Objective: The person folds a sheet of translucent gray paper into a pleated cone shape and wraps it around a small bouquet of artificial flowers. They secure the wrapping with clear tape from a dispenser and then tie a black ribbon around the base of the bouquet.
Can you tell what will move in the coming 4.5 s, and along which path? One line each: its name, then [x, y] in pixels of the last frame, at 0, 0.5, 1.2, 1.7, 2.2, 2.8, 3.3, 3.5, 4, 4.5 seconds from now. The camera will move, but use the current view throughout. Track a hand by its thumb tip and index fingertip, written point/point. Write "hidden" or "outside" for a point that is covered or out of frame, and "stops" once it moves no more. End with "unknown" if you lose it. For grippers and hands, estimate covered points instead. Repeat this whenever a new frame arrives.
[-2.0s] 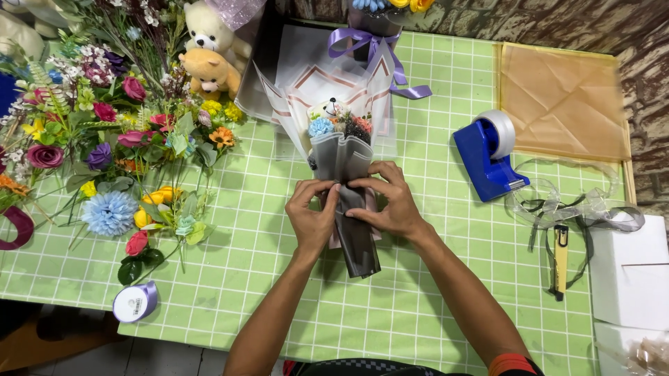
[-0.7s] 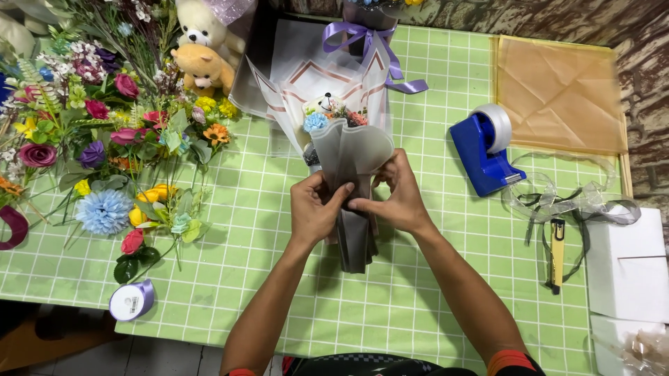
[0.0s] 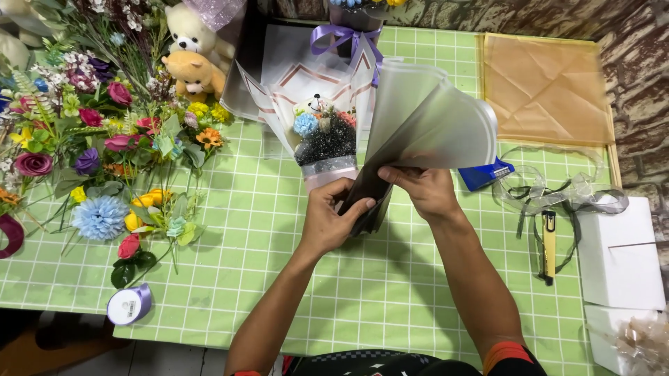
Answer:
pleated translucent gray wrapping paper: [413, 141] [423, 146] [370, 237] [359, 165] [370, 186] [351, 184] [346, 164] [348, 159] [343, 165] [380, 189]
left hand: [374, 200]/[366, 200] [357, 184]/[342, 184] [371, 163]/[371, 175] [349, 181]/[358, 194] [349, 182]/[352, 189] [354, 178]/[352, 182] [320, 156]/[362, 173] [361, 198]/[371, 187] [346, 191]/[364, 178] [341, 168]/[336, 179]
right hand: [385, 173]/[385, 165] [385, 179]/[383, 178] [355, 216]/[356, 220] [358, 194]/[359, 193] [360, 196]/[370, 156] [355, 200]/[350, 195] [354, 191]/[353, 191] [355, 193]/[354, 188] [354, 192]/[347, 185] [356, 187]/[371, 164]

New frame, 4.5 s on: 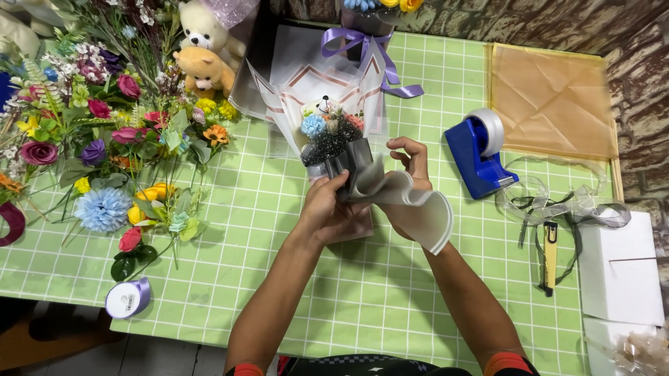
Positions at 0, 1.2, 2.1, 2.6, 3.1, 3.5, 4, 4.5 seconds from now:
pleated translucent gray wrapping paper: [385, 193] [357, 176] [352, 183] [352, 176] [353, 185] [360, 191] [361, 201] [342, 167]
left hand: [346, 171]/[341, 181] [353, 184]/[368, 185] [365, 213]/[375, 181] [344, 190]/[361, 182] [347, 189]/[351, 196] [351, 191]/[354, 194] [351, 192]/[361, 185] [344, 186]/[363, 187]
right hand: [362, 190]/[378, 168] [366, 190]/[366, 196] [364, 196]/[361, 193] [372, 203]/[361, 201] [361, 208]/[354, 215] [363, 213]/[359, 207] [350, 216]/[348, 207] [354, 199]/[354, 198]

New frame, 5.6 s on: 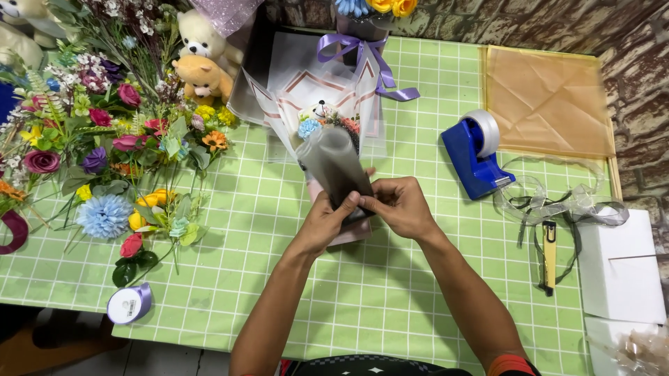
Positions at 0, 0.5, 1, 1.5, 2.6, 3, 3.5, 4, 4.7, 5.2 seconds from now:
pleated translucent gray wrapping paper: [340, 172] [363, 149] [346, 164] [333, 181] [333, 185] stops
left hand: [366, 190]/[374, 177] [367, 209]/[354, 208] [351, 204]/[340, 200] [336, 208]/[331, 216] [340, 217]/[332, 188] [340, 217]/[324, 185] [341, 216]/[323, 182] [345, 221]/[338, 185] [348, 229]/[349, 199] [348, 230]/[348, 198]
right hand: [361, 198]/[361, 200] [375, 184]/[376, 189] [353, 193]/[355, 200] [346, 194]/[351, 204] [337, 210]/[335, 195] [338, 214]/[336, 194] [342, 213]/[338, 188] [340, 215]/[342, 190] [342, 233]/[342, 191] [344, 233]/[342, 189]

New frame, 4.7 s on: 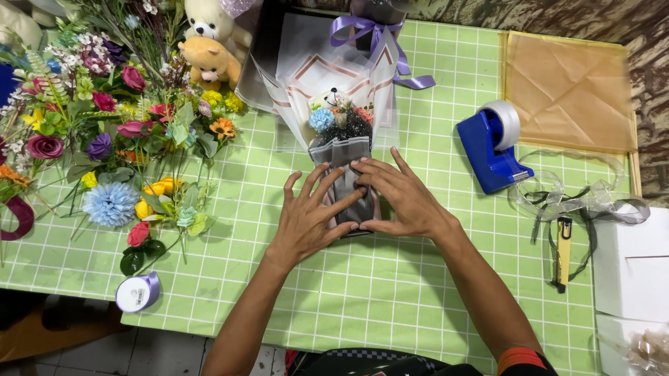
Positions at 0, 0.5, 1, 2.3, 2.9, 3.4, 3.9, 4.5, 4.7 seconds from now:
right hand: [353, 227]/[354, 183] [355, 226]/[354, 182] [362, 228]/[367, 183] [526, 195]/[526, 203] [394, 196]/[376, 167] [362, 195]/[369, 167] [376, 196]/[384, 178] [431, 184]/[431, 180] [536, 151]/[529, 154]

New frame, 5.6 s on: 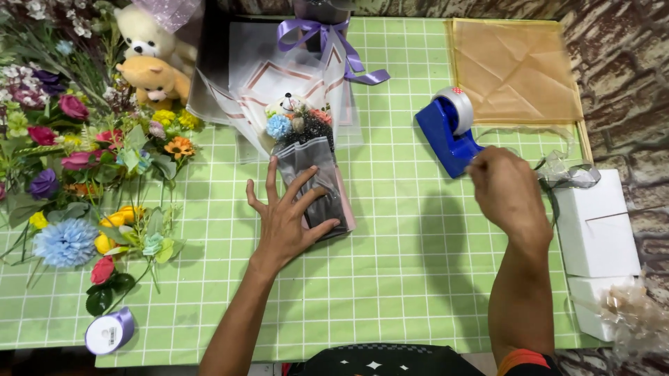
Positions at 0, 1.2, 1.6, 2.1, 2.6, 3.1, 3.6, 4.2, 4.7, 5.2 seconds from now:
left hand: [340, 222]/[327, 196] [307, 193]/[305, 202] [282, 186]/[286, 196] [305, 199]/[304, 208] [303, 202]/[288, 215] [295, 207]/[294, 217] [293, 209]/[288, 208] [316, 205]/[310, 188] [324, 208]/[314, 184] [325, 209]/[313, 183]
right hand: [473, 169]/[474, 171] [319, 214]/[316, 178] [311, 209]/[302, 186] [311, 211]/[301, 187] [312, 211]/[302, 188] [311, 212]/[302, 188] [311, 211]/[301, 187] [321, 210]/[307, 172] [327, 207]/[318, 182] [328, 198]/[313, 180]

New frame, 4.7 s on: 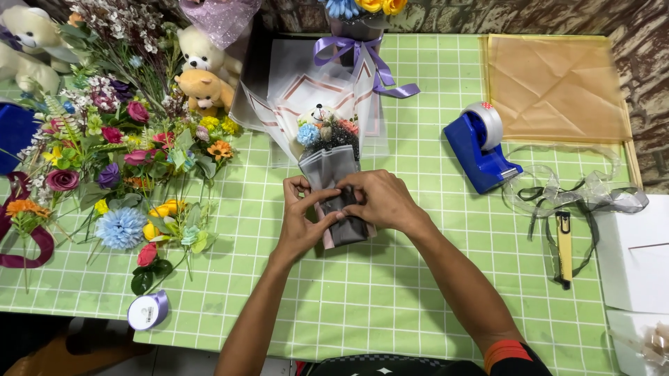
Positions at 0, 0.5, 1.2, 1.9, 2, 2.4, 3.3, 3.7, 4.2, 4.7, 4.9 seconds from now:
right hand: [348, 212]/[341, 188] [349, 204]/[336, 186] [352, 201]/[338, 187] [351, 202]/[338, 187] [351, 203]/[338, 187] [351, 203]/[338, 187] [352, 202]/[341, 186] [353, 201]/[341, 186] [452, 148]/[445, 140] [500, 163]/[499, 162] [520, 167]/[521, 168]

